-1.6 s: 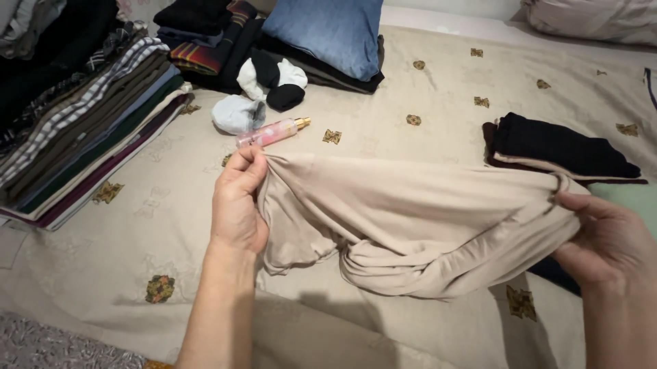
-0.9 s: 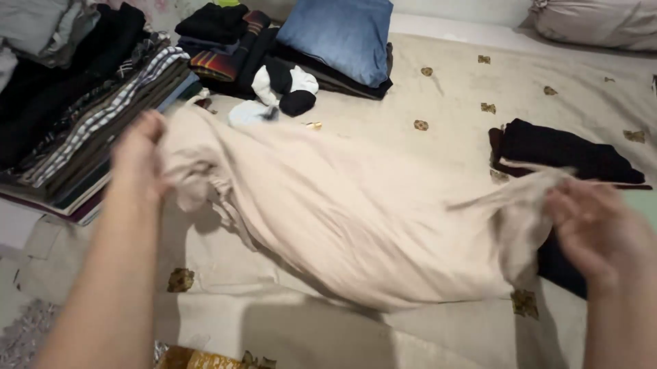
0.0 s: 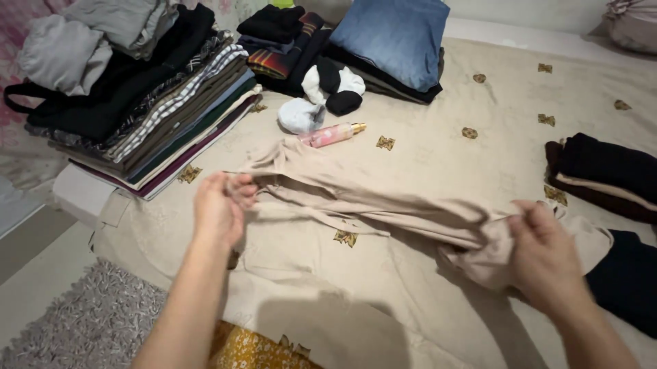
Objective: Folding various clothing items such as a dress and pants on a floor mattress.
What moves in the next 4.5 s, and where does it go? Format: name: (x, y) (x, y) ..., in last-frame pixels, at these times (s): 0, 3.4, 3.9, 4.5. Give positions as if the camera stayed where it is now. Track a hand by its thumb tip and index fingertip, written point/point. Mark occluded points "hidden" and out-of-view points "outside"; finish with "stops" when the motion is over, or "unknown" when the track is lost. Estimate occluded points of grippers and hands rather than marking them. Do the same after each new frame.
beige strappy dress: (395, 210) (469, 235) (465, 224) (468, 236)
left hand: (223, 172)/(234, 175) (390, 258)/(403, 234) (348, 183)/(325, 143) (411, 234)/(408, 199)
right hand: (509, 221)/(504, 215) outside (636, 224)/(631, 222) outside

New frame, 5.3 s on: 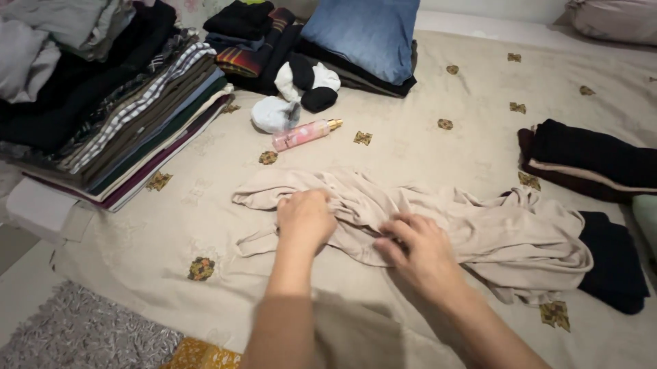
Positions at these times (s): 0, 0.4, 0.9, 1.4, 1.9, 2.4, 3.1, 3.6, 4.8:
beige strappy dress: (431, 223) (453, 228) (450, 230) (426, 220) (448, 235) (446, 238) (436, 243) (451, 253) (416, 255)
left hand: (329, 210)/(328, 200) (336, 163)/(353, 167) (316, 165)/(346, 161) (362, 194)/(366, 170) (371, 181)/(408, 195) (364, 169)/(424, 179) (375, 189)/(409, 188) (440, 266)/(445, 243) (371, 190)/(426, 198)
right hand: (384, 244)/(388, 223) (396, 226)/(405, 196) (387, 216)/(397, 204) (452, 189)/(426, 188) (440, 251)/(437, 232) (513, 201)/(471, 202) (473, 223)/(454, 226) (491, 209)/(457, 212) (447, 252)/(421, 220)

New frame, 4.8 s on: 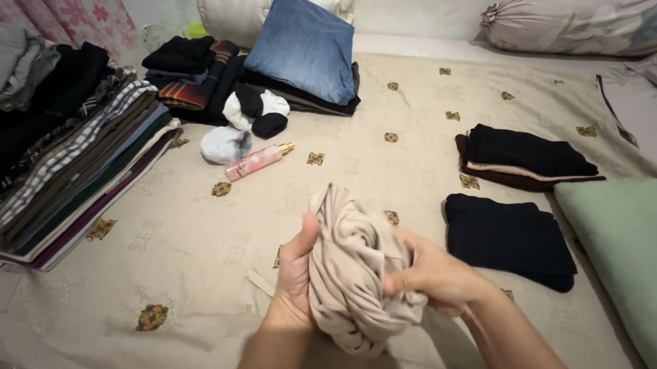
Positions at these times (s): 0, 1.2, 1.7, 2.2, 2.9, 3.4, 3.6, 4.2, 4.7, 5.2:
beige strappy dress: (359, 272) (415, 264) (348, 265) (361, 273) (427, 219) (364, 131) (382, 246) (383, 261) (382, 294) (346, 311)
left hand: (308, 216)/(362, 216) (394, 305)/(412, 266) (319, 248)/(363, 223) (338, 267)/(376, 241) (308, 210)/(330, 199) (55, 77)/(69, 74) (160, 261)/(156, 262) (213, 282)/(210, 286) (183, 358)/(183, 350) (190, 328)/(205, 322)
right hand: (385, 265)/(364, 236) (451, 201)/(423, 202) (411, 220)/(406, 211) (374, 281)/(364, 274) (572, 159)/(506, 142) unknown

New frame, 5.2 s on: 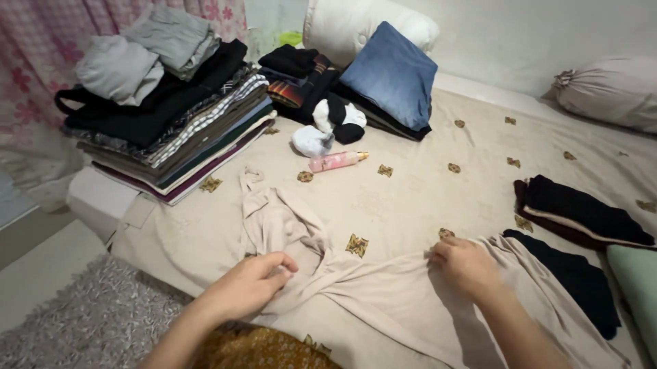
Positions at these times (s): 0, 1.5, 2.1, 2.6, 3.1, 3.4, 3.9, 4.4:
beige strappy dress: (406, 297) (441, 326) (420, 341) (419, 347) (430, 350) (429, 351) (422, 342) (425, 343)
left hand: (290, 273)/(295, 274) (289, 247)/(301, 225) (274, 236)/(282, 216) (271, 235)/(280, 218) (269, 232)/(277, 213) (266, 232)/(275, 215) stops

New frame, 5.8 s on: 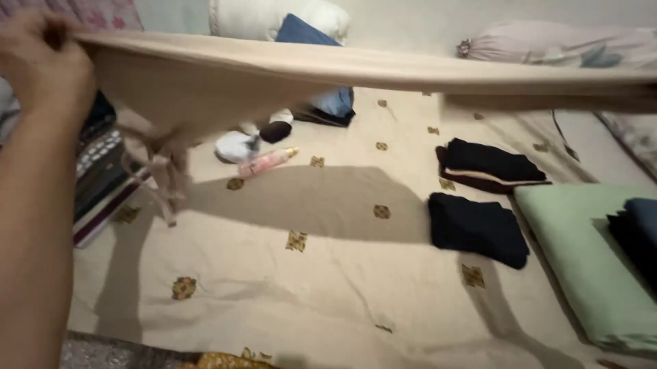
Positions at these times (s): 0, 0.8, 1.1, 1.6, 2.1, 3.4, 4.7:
beige strappy dress: (298, 77) (346, 267) (343, 170) (357, 275) (362, 273) (377, 260) (383, 269)
left hand: (73, 58)/(86, 48) (198, 274)/(199, 269) (175, 167)/(173, 164) (215, 293)/(213, 291) (296, 246)/(308, 237) (244, 185)/(234, 183) (354, 254)/(346, 228)

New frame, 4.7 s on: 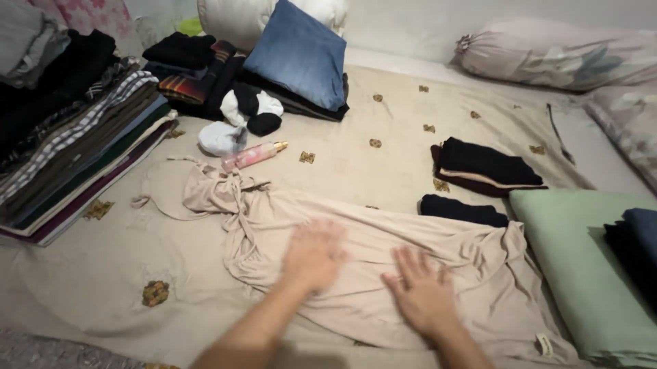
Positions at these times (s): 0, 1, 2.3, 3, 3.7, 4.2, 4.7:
beige strappy dress: (375, 269) (359, 248) (409, 257) (407, 264) (418, 265) (411, 261) (374, 250)
left hand: (346, 252)/(340, 225) (251, 195)/(245, 184) (362, 234)/(364, 213) (333, 215)/(337, 192) (367, 258)/(376, 213) (313, 187)/(316, 190) (109, 173)/(127, 169)
right hand: (386, 278)/(398, 249) (364, 276)/(360, 252) (373, 257)/(372, 243) (413, 238)/(417, 213) (396, 240)/(398, 223) (365, 249)/(369, 226) (349, 283)/(344, 276)

